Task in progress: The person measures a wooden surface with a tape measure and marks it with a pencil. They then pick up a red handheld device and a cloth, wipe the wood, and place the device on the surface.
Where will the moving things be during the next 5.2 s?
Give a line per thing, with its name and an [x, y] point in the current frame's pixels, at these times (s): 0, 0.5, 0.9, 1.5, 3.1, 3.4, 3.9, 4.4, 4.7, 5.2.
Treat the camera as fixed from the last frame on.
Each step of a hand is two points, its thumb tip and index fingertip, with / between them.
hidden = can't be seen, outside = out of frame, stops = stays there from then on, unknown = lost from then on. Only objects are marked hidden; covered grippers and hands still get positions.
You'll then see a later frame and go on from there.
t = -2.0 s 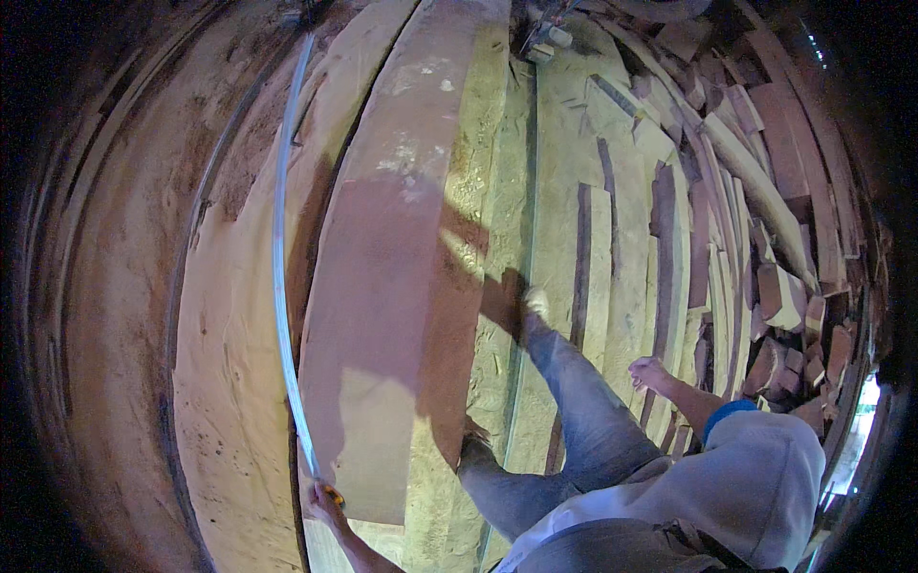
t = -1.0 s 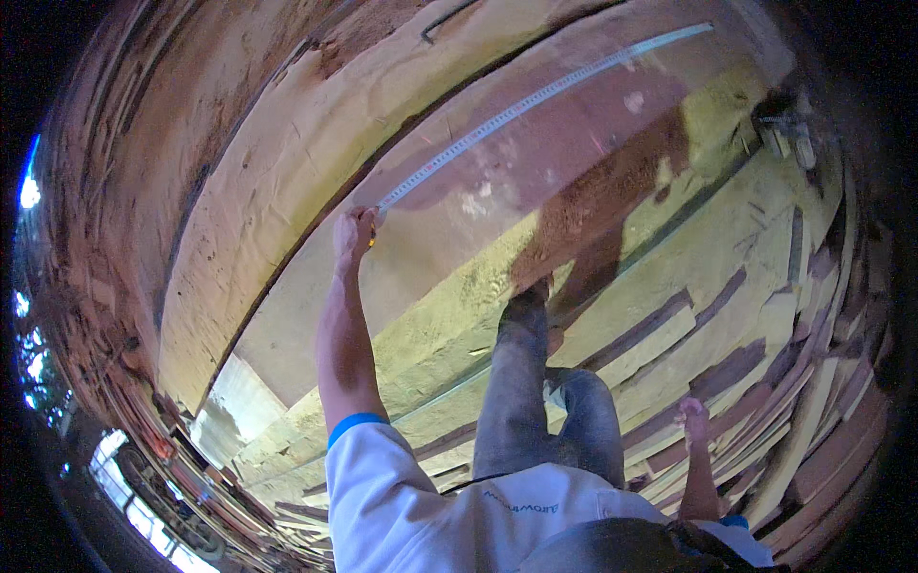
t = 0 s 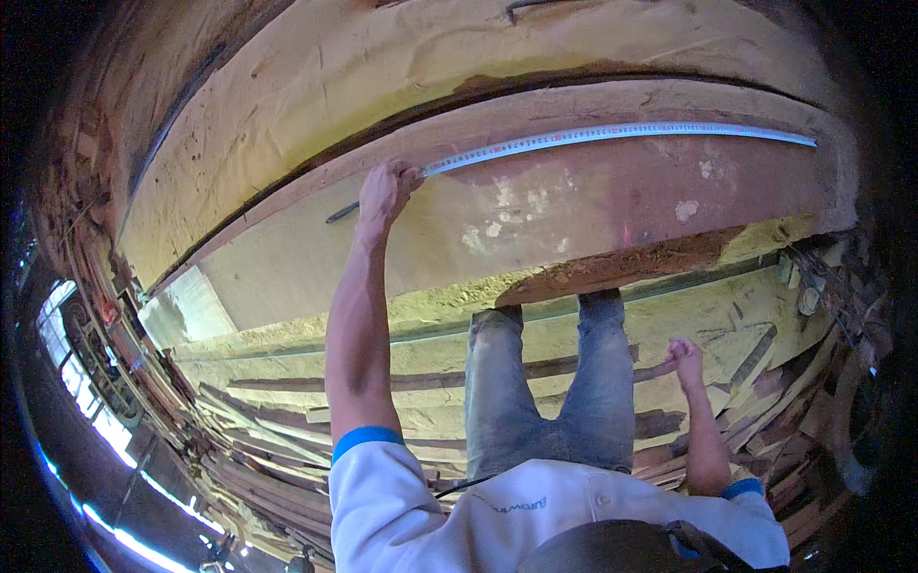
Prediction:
yellow and black tape measure: [410, 179] [418, 173] [390, 188] [348, 212] [551, 282] [754, 258] hidden hidden hidden hidden
small red marking pencil: hidden hidden hidden [815, 150] [710, 326] [685, 336] [711, 309] hidden hidden hidden
left hand: [416, 175]/[409, 182] [423, 167]/[414, 178] [397, 169]/[393, 174] [358, 190]/[354, 198] [576, 252]/[558, 265] [768, 234]/[749, 234] unknown
right hand: [671, 344]/[669, 343] [698, 327]/[695, 326] [750, 270]/[748, 271] [816, 149]/[815, 149] [720, 326]/[707, 322] [691, 335]/[683, 332] [714, 310]/[708, 306] [724, 324]/[721, 317] stops

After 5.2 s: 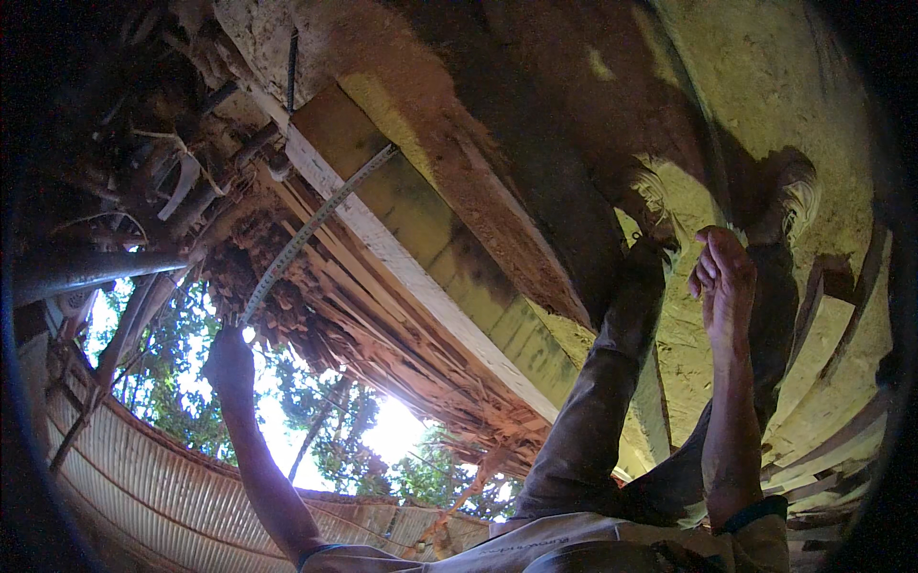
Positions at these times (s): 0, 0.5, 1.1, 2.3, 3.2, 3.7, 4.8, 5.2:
yellow and black tape measure: [237, 340] [237, 336] [236, 334] [250, 352] [272, 365] [276, 370] [531, 481] [599, 522]
left hand: [236, 339]/[233, 337] [235, 334]/[231, 333] [235, 337]/[232, 331] [246, 350]/[248, 345] [270, 362]/[269, 361] [276, 367]/[275, 369] [529, 464]/[536, 467] [589, 510]/[607, 511]
right hand: [715, 237]/[702, 235] [721, 234]/[708, 232] [722, 232]/[709, 233] [724, 230]/[709, 232] [728, 231]/[709, 231] [730, 230]/[713, 229] [863, 319]/[858, 322] [868, 146]/[862, 150]

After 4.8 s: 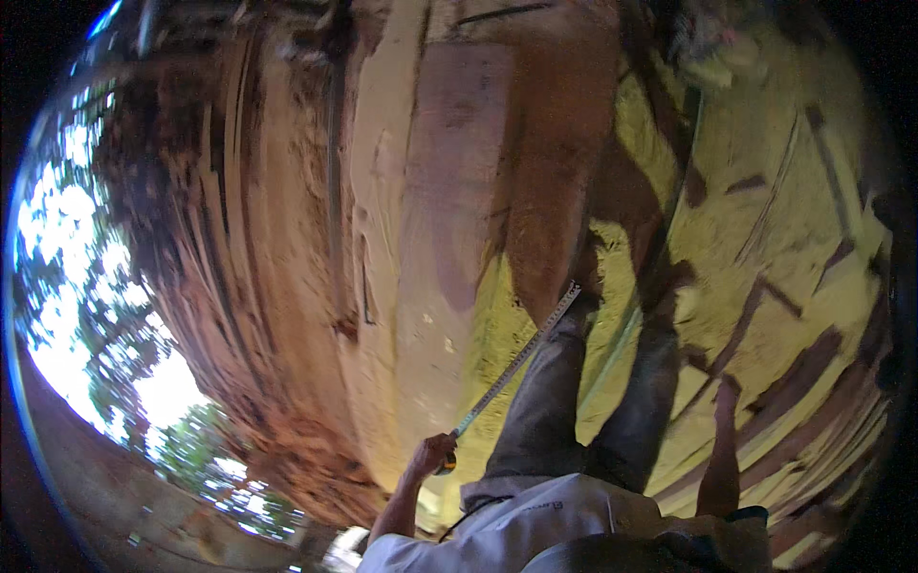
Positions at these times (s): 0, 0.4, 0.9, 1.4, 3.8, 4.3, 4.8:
yellow and black tape measure: [446, 460] [525, 499] [628, 506] [635, 484] hidden outside hidden
left hand: [450, 441]/[452, 446] [524, 482]/[533, 487] [601, 503]/[620, 497] [606, 496]/[624, 483] unknown
right hand: [721, 371]/[716, 374] [760, 270]/[756, 272] [619, 204]/[633, 207] [473, 316]/[478, 318] outside [401, 553]/[402, 553] [431, 509]/[430, 508]

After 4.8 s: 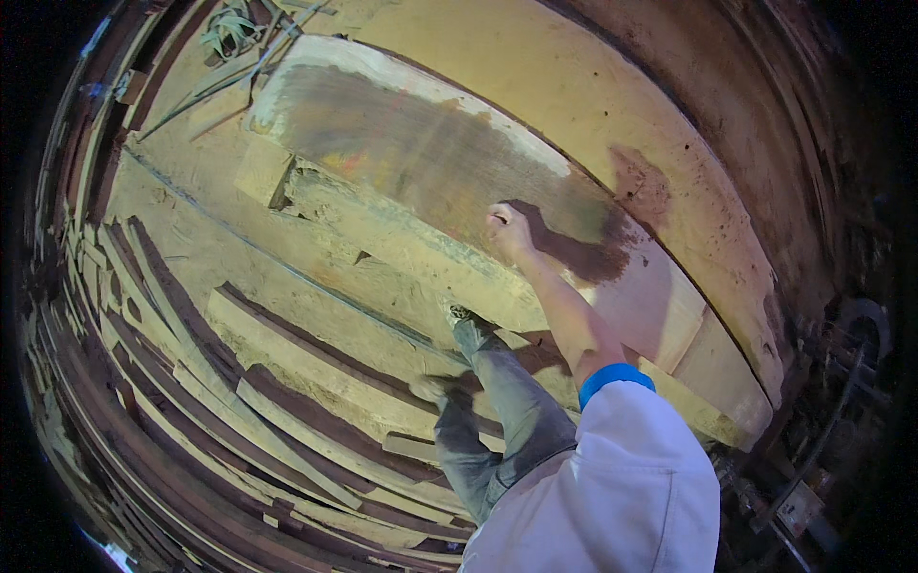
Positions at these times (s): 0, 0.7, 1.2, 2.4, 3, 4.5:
yellow and black tape measure: hidden hidden hidden [361, 309] [431, 124] [217, 282]
small red marking pencil: [495, 218] [530, 140] [529, 146] [461, 258] [476, 202] hidden
left hand: [444, 529]/[445, 529] [406, 533]/[408, 535] [406, 535]/[409, 539] [348, 277]/[353, 283] [374, 133]/[349, 114] [222, 462]/[235, 438]
right hand: [489, 215]/[491, 211] [524, 138]/[526, 138] [521, 143]/[524, 143] [455, 250]/[457, 248] [472, 202]/[472, 204] [287, 256]/[309, 247]

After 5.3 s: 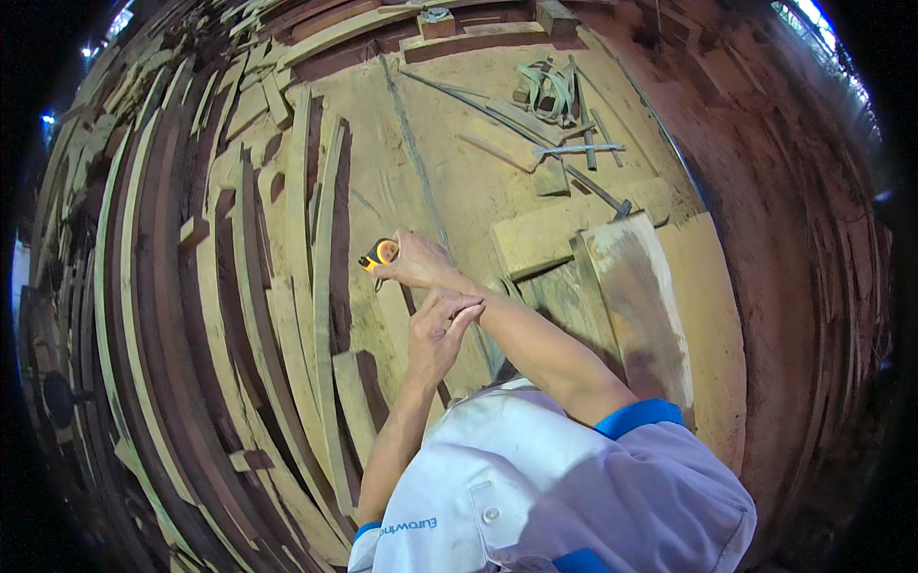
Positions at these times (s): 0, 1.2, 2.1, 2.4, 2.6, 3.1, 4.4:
yellow and black tape measure: [380, 256] [423, 95] [327, 5] outside outside stops
left hand: [478, 309]/[475, 297] [280, 112]/[282, 118] [265, 67]/[273, 72] [284, 28]/[291, 36] [284, 33]/[291, 40] [300, 36]/[311, 42] [305, 38]/[319, 44]
right hand: [379, 275]/[404, 246] [437, 120]/[461, 126] [337, 21]/[350, 22] outside outside outside outside

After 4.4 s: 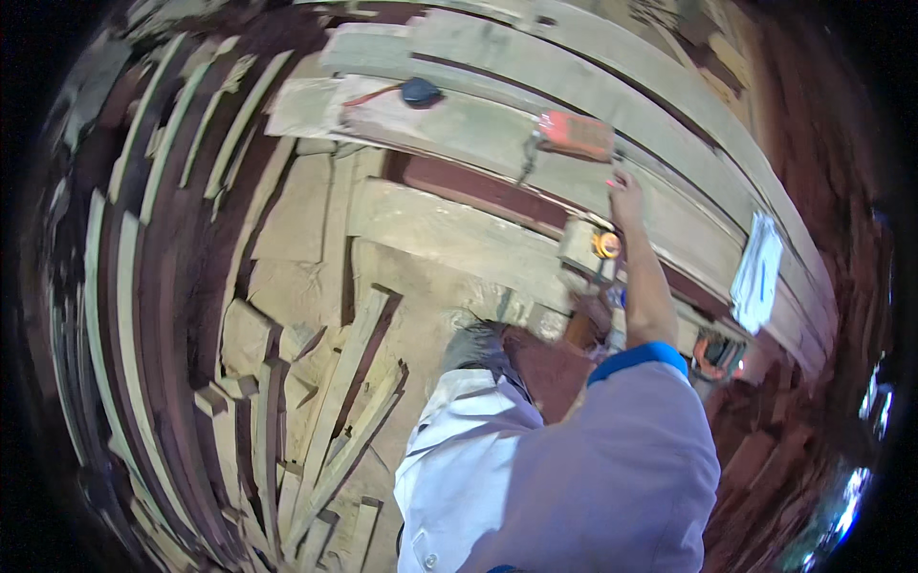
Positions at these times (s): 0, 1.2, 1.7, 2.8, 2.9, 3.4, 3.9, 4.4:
left hand: [387, 488]/[401, 483] [470, 497]/[462, 486] [444, 516]/[422, 506] [370, 475]/[373, 472] [356, 466]/[354, 459] [445, 494]/[448, 492] [502, 442]/[506, 437] [508, 470]/[513, 460]

